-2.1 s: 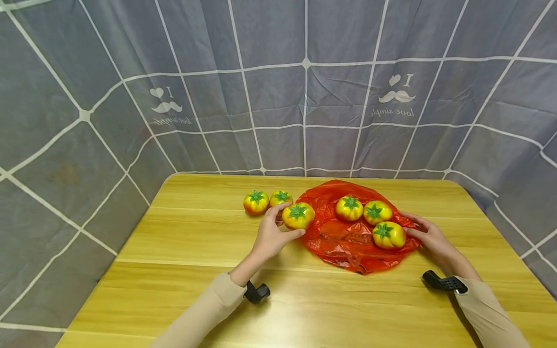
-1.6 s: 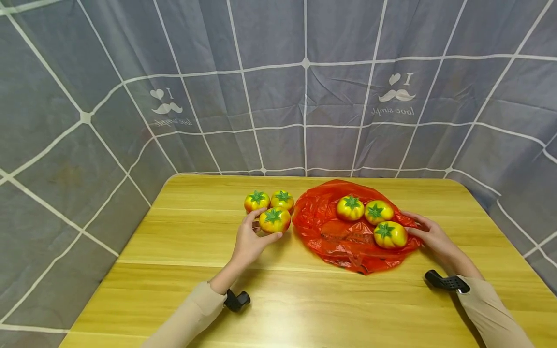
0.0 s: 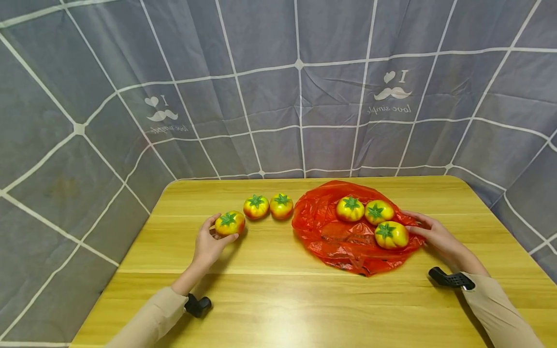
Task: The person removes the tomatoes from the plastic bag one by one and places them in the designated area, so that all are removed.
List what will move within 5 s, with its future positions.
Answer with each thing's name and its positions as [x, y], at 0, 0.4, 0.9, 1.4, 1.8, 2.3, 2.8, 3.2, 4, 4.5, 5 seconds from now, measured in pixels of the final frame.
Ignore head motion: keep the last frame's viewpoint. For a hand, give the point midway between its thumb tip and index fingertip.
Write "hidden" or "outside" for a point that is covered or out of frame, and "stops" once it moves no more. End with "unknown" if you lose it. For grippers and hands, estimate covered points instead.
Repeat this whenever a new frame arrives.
yellow-red tomato: [230, 224] [223, 219] [226, 212] stops
left hand: [225, 225] [218, 219] [220, 211] [221, 209] [222, 209] [222, 209] [220, 209] [220, 206] [264, 203] [288, 203] [308, 203]

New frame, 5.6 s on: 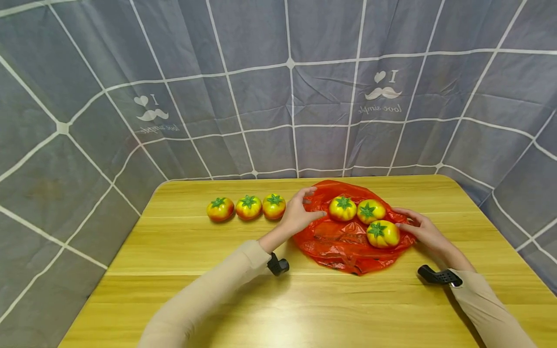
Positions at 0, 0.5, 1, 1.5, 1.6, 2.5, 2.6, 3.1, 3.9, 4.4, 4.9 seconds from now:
yellow ribbed tomato: [343, 208] [343, 208] [343, 208] [343, 208] [343, 208] [344, 209] [345, 209] [347, 210] [344, 204] [333, 199] [315, 203]
left hand: [318, 201] [329, 198] [335, 199] [338, 204] [337, 204] [339, 208] [340, 209] [341, 209] [337, 204] [327, 200] [309, 205]

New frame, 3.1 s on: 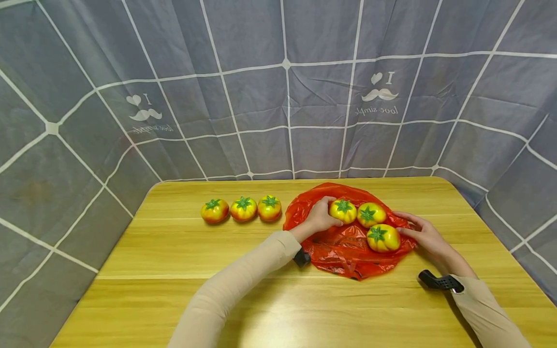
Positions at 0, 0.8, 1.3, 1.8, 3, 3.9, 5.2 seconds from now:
yellow ribbed tomato: [343, 212] [340, 206] [329, 201] [310, 206] [267, 222] [263, 233] [268, 232]
left hand: [337, 211] [334, 206] [323, 202] [305, 207] [262, 223] [257, 233] [260, 232]

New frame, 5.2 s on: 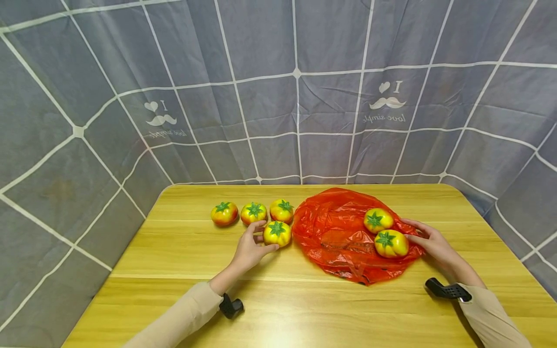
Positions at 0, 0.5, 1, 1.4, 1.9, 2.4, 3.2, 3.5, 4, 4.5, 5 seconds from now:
left hand: [269, 234] [268, 227] [289, 222] [309, 221] [334, 221] [354, 227] [380, 238] [386, 239] [386, 240] stops

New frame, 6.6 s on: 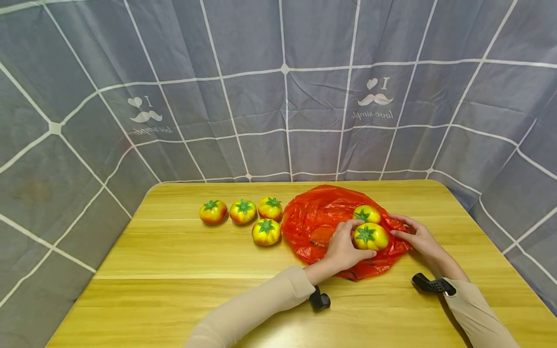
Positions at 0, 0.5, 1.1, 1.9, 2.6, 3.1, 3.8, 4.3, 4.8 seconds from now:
yellow-red ribbed tomato: [371, 237] [362, 236] [338, 237] [297, 236] [252, 235] [230, 236] [232, 235] stops
left hand: [368, 238] [359, 237] [335, 238] [293, 238] [247, 236] [226, 237] [228, 236] [230, 234] [232, 234]

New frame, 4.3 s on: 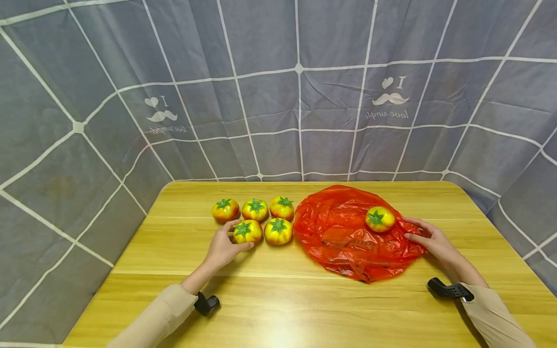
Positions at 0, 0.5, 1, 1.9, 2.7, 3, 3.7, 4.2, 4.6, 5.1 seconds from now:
left hand: [243, 233] [244, 232] [245, 231] [256, 228] [290, 231] [304, 229] [333, 228] [351, 222] [365, 218] [375, 215]

